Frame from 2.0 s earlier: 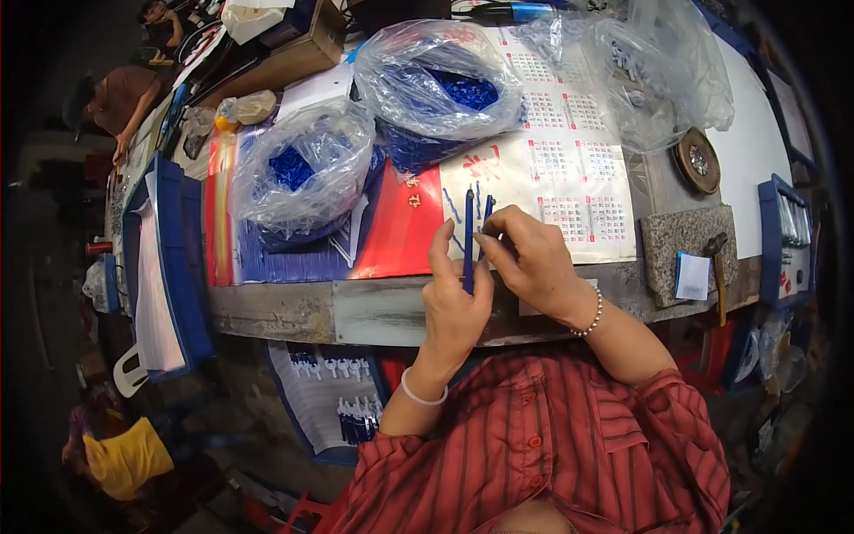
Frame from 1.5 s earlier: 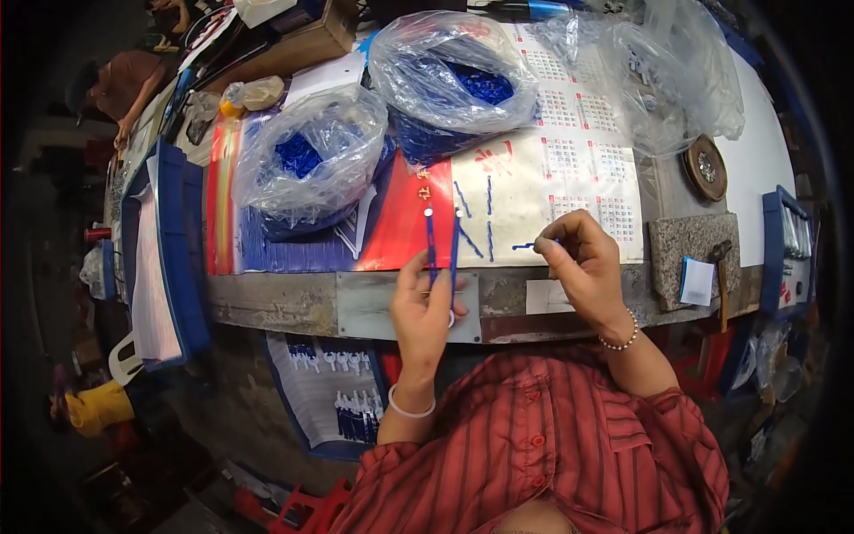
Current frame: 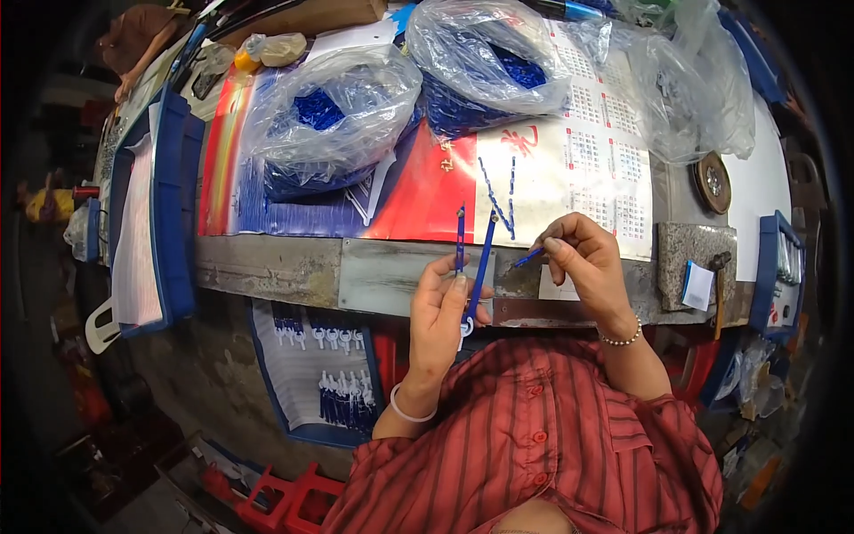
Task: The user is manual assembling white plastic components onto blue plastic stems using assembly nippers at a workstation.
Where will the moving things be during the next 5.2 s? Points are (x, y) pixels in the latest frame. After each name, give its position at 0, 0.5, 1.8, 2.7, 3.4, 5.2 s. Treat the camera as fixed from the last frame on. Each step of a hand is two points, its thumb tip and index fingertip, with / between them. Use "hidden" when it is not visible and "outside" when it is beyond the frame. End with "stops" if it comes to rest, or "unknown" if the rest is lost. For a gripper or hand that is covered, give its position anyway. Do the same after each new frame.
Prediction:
blue drawing compass with white head: (471, 271) (514, 284) (525, 295) (488, 298) (521, 312) (545, 349)
small blue plastic strip: (528, 258) (531, 288) (528, 292) (556, 276) (605, 334) (667, 328)
left hand: (461, 278)/(465, 261) (515, 309)/(509, 280) (522, 314)/(521, 291) (486, 303)/(485, 285) (518, 311)/(520, 308) (538, 350)/(541, 346)
right hand: (551, 243)/(548, 242) (548, 268)/(545, 269) (548, 269)/(542, 270) (573, 257)/(568, 260) (619, 312)/(616, 315) (678, 335)/(681, 336)

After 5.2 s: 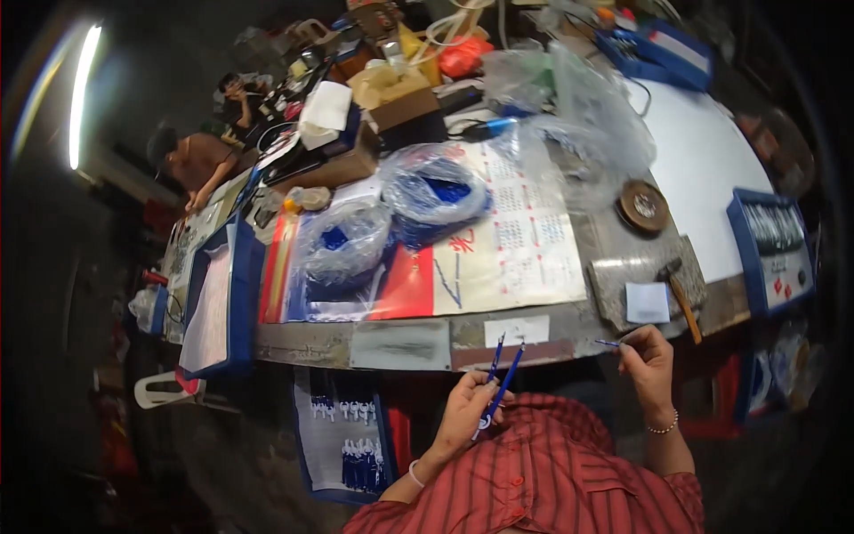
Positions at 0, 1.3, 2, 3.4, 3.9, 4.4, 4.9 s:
blue drawing compass with white head: (498, 384) (435, 352) (434, 358) (439, 346) (434, 345) (423, 344) (460, 341)
small blue plastic strip: (608, 343) (510, 130) hidden hidden hidden hidden hidden
small blue plastic strip: hidden hidden hidden hidden hidden (407, 277) (468, 311)
left hand: (490, 385)/(495, 383) (429, 357)/(431, 356) (429, 360)/(431, 356) (434, 354)/(439, 352) (430, 351)/(436, 349) (419, 355)/(422, 349) (455, 351)/(458, 343)
right hand: (624, 346)/(628, 346) (518, 130)/(522, 128) (526, 56)/(530, 52) (347, 242)/(345, 239) (337, 230)/(334, 227) (402, 271)/(404, 266) (467, 305)/(460, 298)

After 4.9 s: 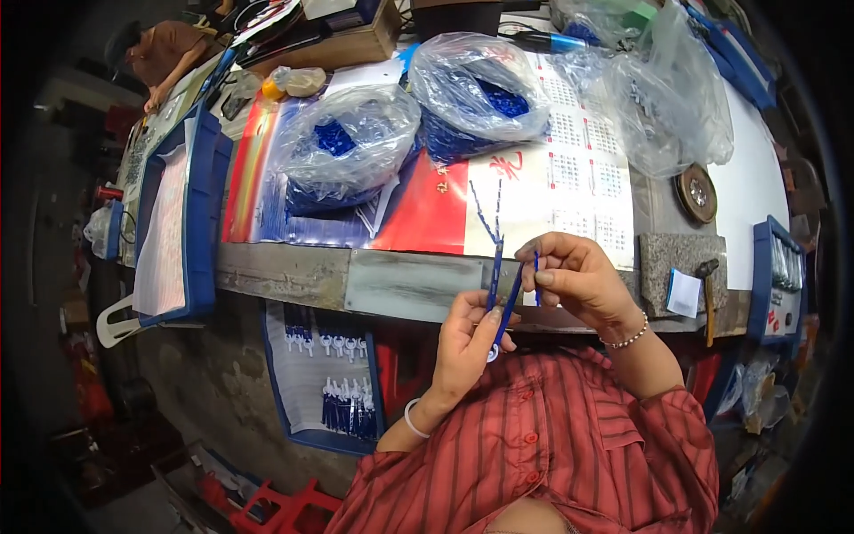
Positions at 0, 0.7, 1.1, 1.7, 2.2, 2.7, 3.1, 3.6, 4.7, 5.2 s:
blue drawing compass with white head: (502, 300) (511, 304) (509, 305) (513, 300) (510, 298) (511, 303) (517, 305) (529, 316) stops
small blue plastic strip: (536, 276) (538, 290) (533, 300) (543, 303) (531, 300) (532, 301) (528, 314) hidden hidden hidden
left hand: (497, 313)/(497, 301) (503, 320)/(504, 306) (503, 321)/(504, 307) (506, 318)/(507, 304) (504, 319)/(506, 304) (504, 320)/(505, 306) (508, 323)/(510, 309) (525, 343)/(527, 321) (521, 329)/(525, 315) (518, 327)/(523, 317)
right hand: (540, 270)/(525, 255) (541, 281)/(535, 270) (540, 288)/(525, 278) (551, 300)/(528, 281) (536, 298)/(526, 280) (540, 289)/(533, 286) (541, 318)/(538, 304) (546, 335)/(539, 323) (542, 322)/(543, 311) (544, 313)/(540, 295)

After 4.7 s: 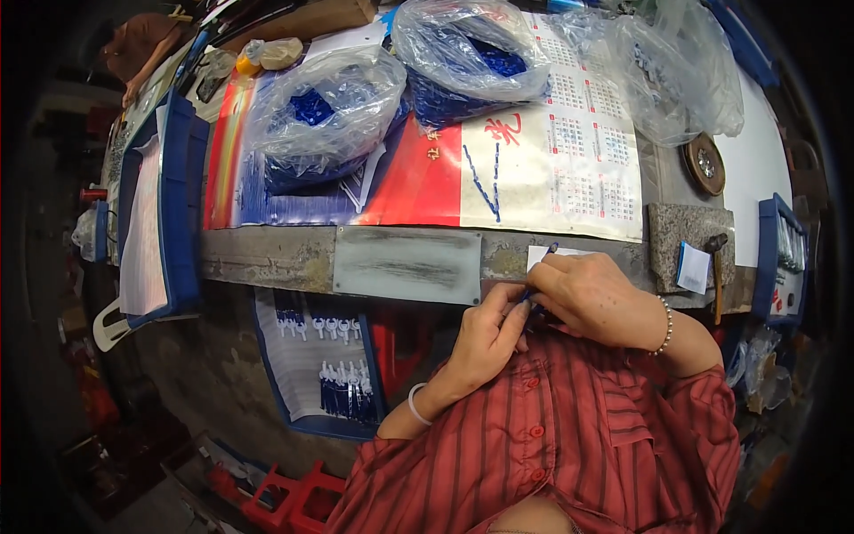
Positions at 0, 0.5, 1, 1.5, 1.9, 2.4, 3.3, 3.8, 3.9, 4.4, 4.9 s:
blue drawing compass with white head: (532, 294) (535, 288) (533, 285) (538, 297) (506, 323) (487, 278) (487, 281) (522, 279) stops
small blue plastic strip: hidden hidden hidden hidden hidden hidden (541, 138) (569, 270) (569, 270) (553, 290) (546, 298)
left hand: (525, 307)/(528, 292) (522, 305)/(526, 293) (516, 302)/(520, 293) (520, 311)/(524, 304) (487, 319)/(526, 332) (489, 290)/(494, 279) (496, 295)/(496, 285) (530, 299)/(528, 286) stops
right hand: (548, 300)/(550, 288) (551, 291)/(547, 270) (566, 284)/(601, 230) (533, 270)/(527, 270) (523, 305)/(508, 310) (504, 56)/(499, 52) (540, 131)/(533, 129) (572, 259)/(570, 253) (574, 258)/(572, 252) (559, 287)/(559, 280) (566, 305)/(564, 292)

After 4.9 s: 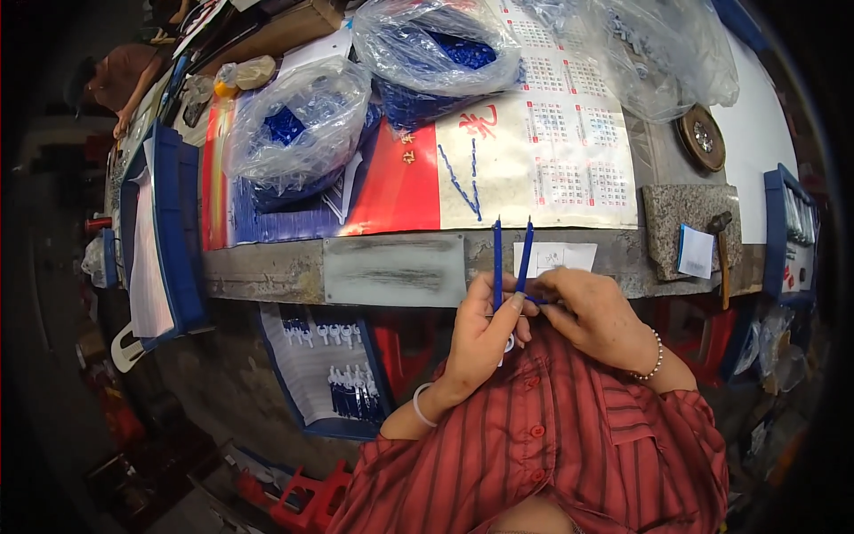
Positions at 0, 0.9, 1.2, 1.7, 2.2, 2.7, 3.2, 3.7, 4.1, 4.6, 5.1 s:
blue drawing compass with white head: (508, 280) (516, 282) (516, 286) (520, 293) (531, 297) (529, 307) (513, 306) (517, 308) (523, 307) (524, 311) (516, 306)
left hand: (517, 298)/(515, 286) (529, 309)/(525, 289) (525, 305)/(524, 297) (533, 311)/(533, 314) (541, 318)/(539, 321) (512, 314)/(533, 309) (497, 311)/(515, 323) (504, 316)/(522, 324) (509, 319)/(526, 328) (492, 317)/(525, 326) (500, 315)/(515, 318)
right hand: (555, 303)/(550, 291) (540, 273)/(537, 269) (541, 270)/(540, 265) (533, 280)/(538, 293) (548, 285)/(554, 295) (523, 296)/(524, 310) (523, 318)/(526, 313) (529, 314)/(529, 313) (537, 288)/(539, 296) (515, 297)/(521, 312) (524, 314)/(519, 310)

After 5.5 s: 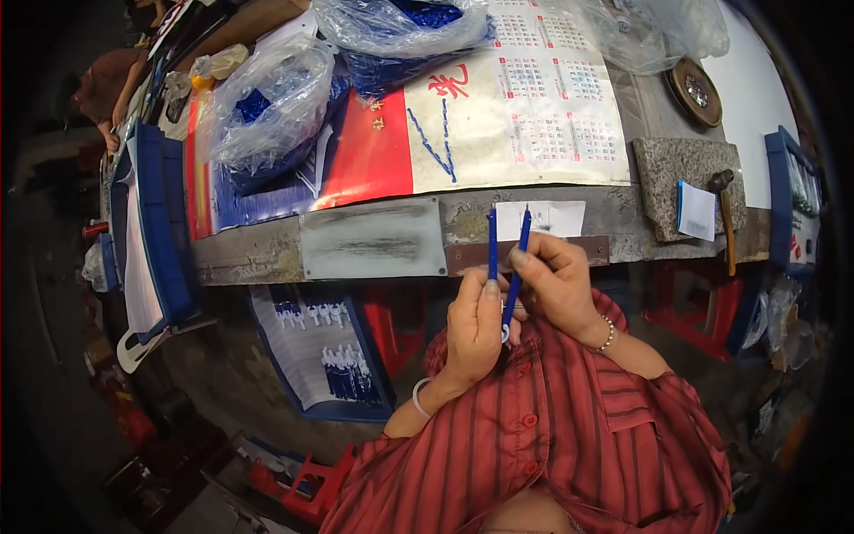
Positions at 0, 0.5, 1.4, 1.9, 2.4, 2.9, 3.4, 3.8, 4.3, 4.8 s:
blue drawing compass with white head: (504, 270) (496, 272) (502, 269) (499, 264) (503, 269) (507, 245) (534, 258) (568, 190) (539, 184) (540, 174)
left hand: (489, 284)/(505, 287) (478, 281)/(497, 292) (513, 286)/(496, 236) (509, 281)/(492, 235) (512, 288)/(500, 240) (512, 266)/(497, 222) (517, 297)/(513, 232) (475, 213)/(470, 164) (537, 235)/(541, 235) (537, 216)/(539, 211)
right hand: (517, 256)/(518, 270) (501, 290)/(496, 277) (510, 256)/(509, 242) (539, 222)/(545, 223) (513, 245)/(521, 242) (506, 247)/(519, 240) (536, 312)/(522, 287) (593, 226)/(600, 213) (546, 188)/(541, 170) (525, 143)/(525, 161)

